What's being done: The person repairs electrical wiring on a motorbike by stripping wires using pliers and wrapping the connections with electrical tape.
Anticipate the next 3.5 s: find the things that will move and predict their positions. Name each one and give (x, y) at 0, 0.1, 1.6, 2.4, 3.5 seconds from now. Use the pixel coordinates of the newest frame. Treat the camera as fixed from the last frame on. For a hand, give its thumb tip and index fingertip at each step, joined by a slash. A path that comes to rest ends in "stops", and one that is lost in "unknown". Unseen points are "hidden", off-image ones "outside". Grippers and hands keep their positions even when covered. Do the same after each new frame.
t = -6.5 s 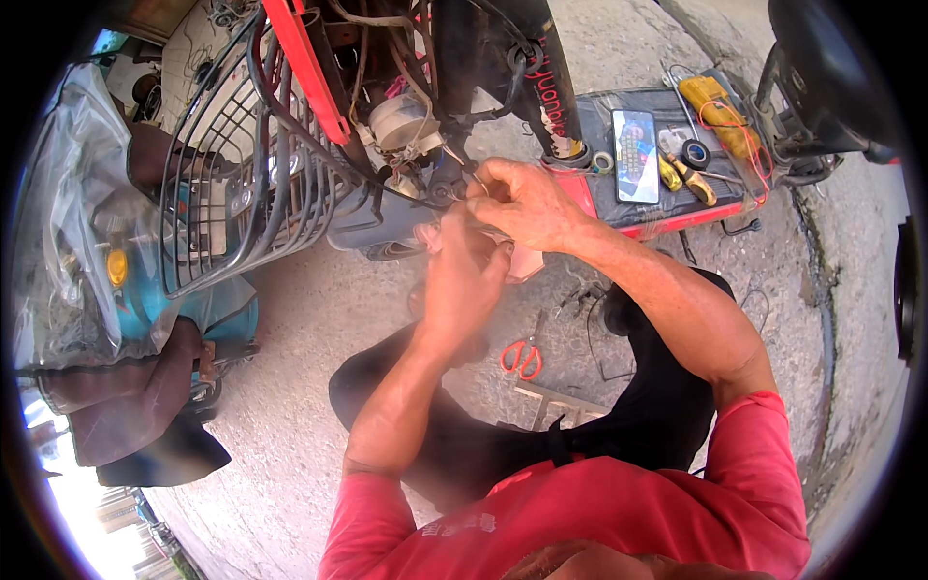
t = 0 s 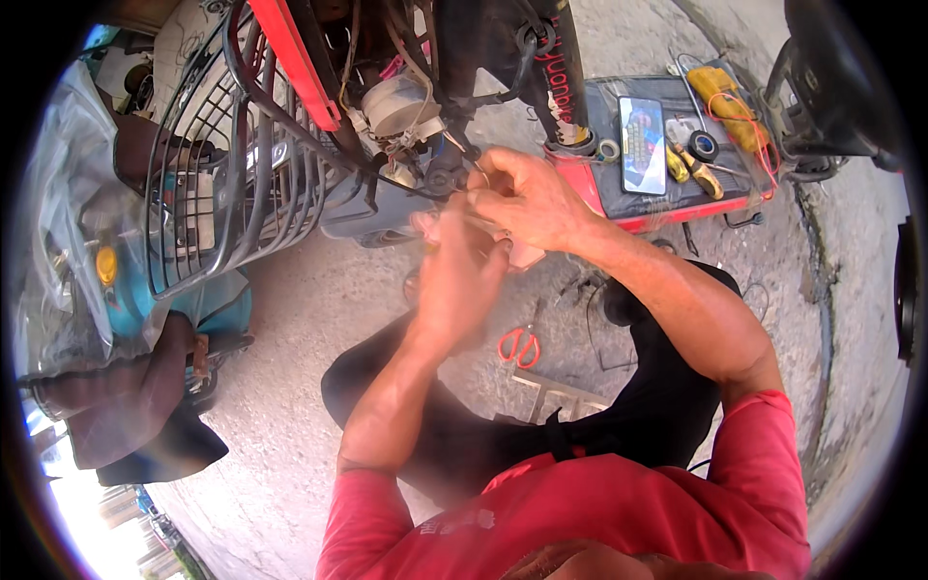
thin black motorbike wires: (471, 161) (470, 160) (492, 148) (488, 162) (485, 165)
left hand: (497, 249)/(451, 197) (496, 248)/(451, 196) (513, 208)/(487, 169) (516, 226)/(484, 178) (497, 219)/(477, 184)
right hand: (476, 196)/(479, 191) (476, 196)/(479, 191) (505, 162)/(501, 160) (494, 175)/(495, 176) (497, 178)/(492, 178)

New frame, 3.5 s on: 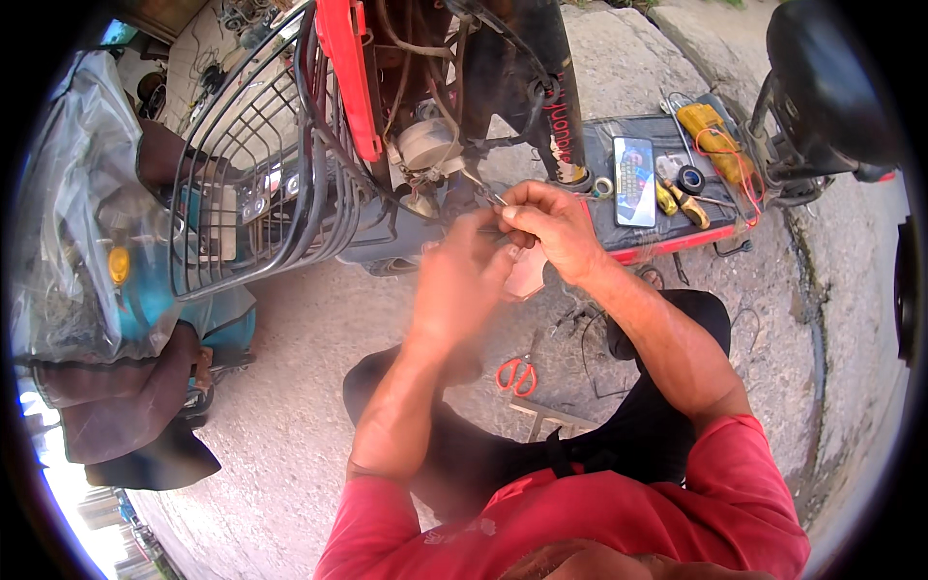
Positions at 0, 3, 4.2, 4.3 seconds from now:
thin black motorbike wires: (494, 200) (464, 175) stops
left hand: (505, 249)/(487, 217) (445, 186)/(452, 188) (446, 193)/(456, 196) (446, 192)/(457, 195)
right hand: (505, 212)/(501, 212) (464, 189)/(462, 188) stops

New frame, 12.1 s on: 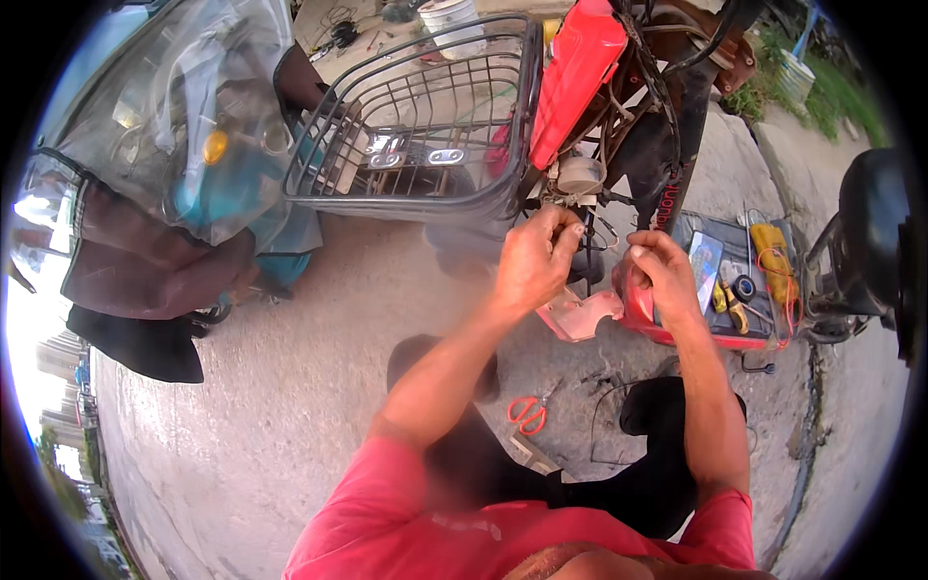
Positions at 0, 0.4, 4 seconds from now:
thin black motorbike wires: (587, 228) (585, 218) (569, 221)
right hand: (629, 243)/(621, 234) (647, 247)/(645, 241) (709, 264)/(711, 254)

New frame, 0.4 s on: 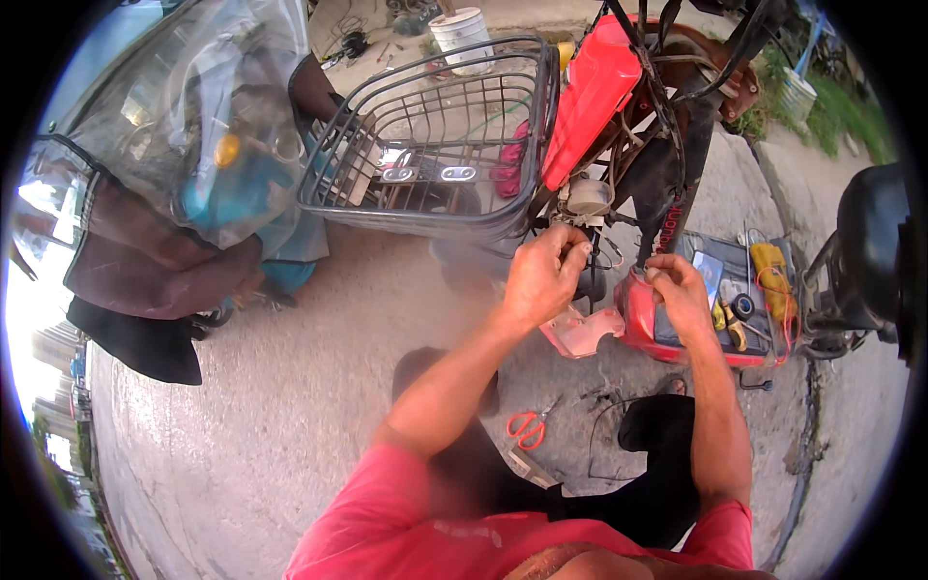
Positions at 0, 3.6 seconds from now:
right hand: (649, 270)/(648, 265) (709, 287)/(711, 277)

